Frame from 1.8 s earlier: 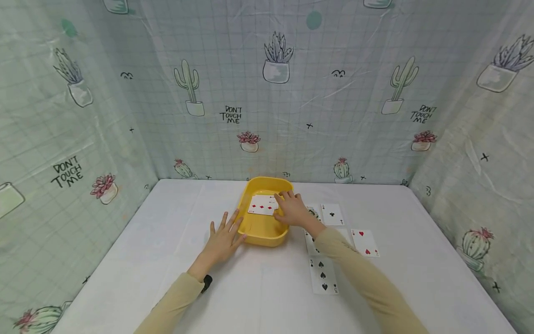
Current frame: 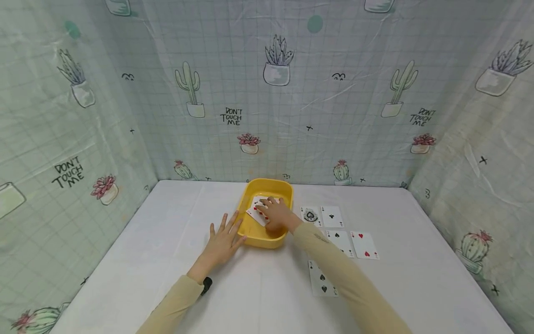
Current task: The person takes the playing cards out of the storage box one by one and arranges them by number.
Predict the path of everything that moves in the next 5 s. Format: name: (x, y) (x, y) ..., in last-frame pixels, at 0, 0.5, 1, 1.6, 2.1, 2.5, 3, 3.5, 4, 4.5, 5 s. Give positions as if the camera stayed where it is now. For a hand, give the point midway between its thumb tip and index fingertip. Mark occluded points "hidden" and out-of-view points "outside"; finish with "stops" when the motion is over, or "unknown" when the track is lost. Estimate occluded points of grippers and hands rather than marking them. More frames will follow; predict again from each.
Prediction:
three of diamonds playing card: (261, 212) (260, 215) (261, 214) (262, 216) (262, 216) (263, 215) (264, 210) (270, 210) (288, 215) (310, 225) (332, 242)
right hand: (258, 217) (252, 218) (258, 215) (258, 216) (256, 218) (258, 218) (257, 212) (265, 211) (281, 217) (302, 227) (323, 244)

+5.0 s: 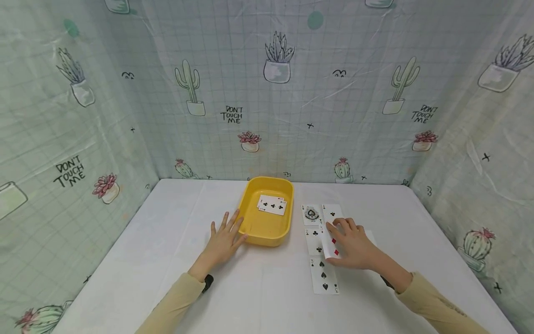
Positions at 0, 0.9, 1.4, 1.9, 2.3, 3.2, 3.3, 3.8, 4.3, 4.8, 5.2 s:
three of diamonds playing card: (334, 241) (351, 274) stops
right hand: (325, 242) (341, 276) (340, 276) (340, 276) (339, 262) (310, 233) (307, 231) (295, 221) (284, 211) (269, 203) (268, 202)

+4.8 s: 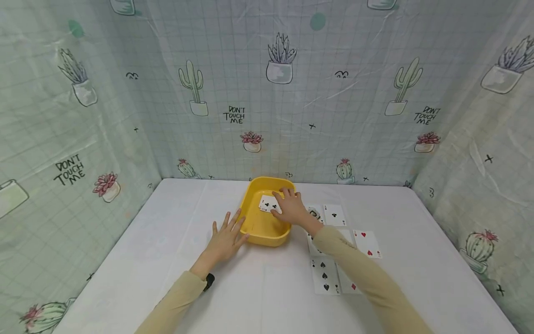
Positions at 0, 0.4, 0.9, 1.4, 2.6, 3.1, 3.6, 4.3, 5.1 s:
three of clubs playing card: (274, 206) (274, 206) (274, 205) (271, 206) (269, 207) (268, 209) (267, 211) (263, 212) (272, 208)
right hand: (270, 202) (269, 201) (268, 204) (268, 208) (264, 211) (263, 212) (263, 212) (260, 212) (270, 210)

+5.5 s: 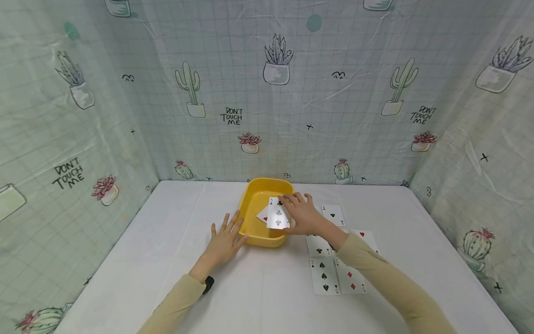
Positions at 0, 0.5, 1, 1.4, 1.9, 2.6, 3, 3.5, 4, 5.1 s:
three of clubs playing card: (279, 213) (294, 226) (321, 238) (341, 246) (363, 267) (380, 280) stops
right hand: (278, 215) (294, 227) (321, 240) (342, 250) (364, 268) (380, 282) (378, 280) (378, 280) (363, 258) (301, 219)

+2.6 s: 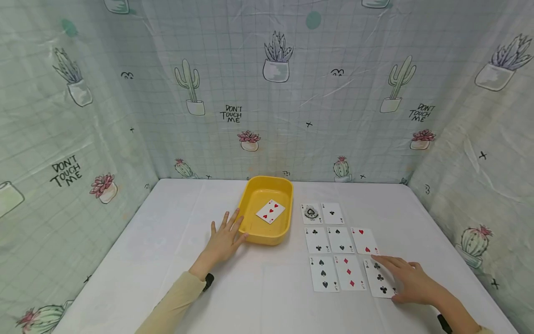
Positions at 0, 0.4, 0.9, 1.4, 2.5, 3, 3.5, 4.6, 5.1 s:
right hand: (380, 279) (378, 278) (377, 277) (362, 256) (300, 217) (285, 207) (272, 204) (260, 213) (260, 213)

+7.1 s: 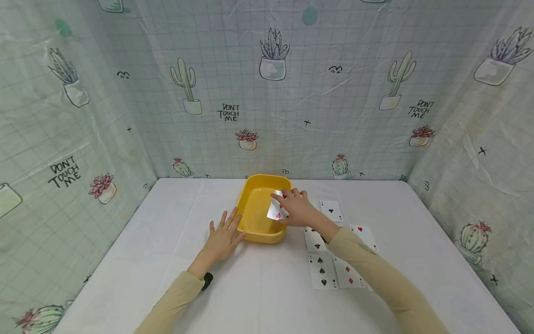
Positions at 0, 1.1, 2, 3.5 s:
three of hearts playing card: (279, 206) (326, 221) (400, 251) (404, 273)
right hand: (271, 209) (320, 224) (392, 250) (396, 272)

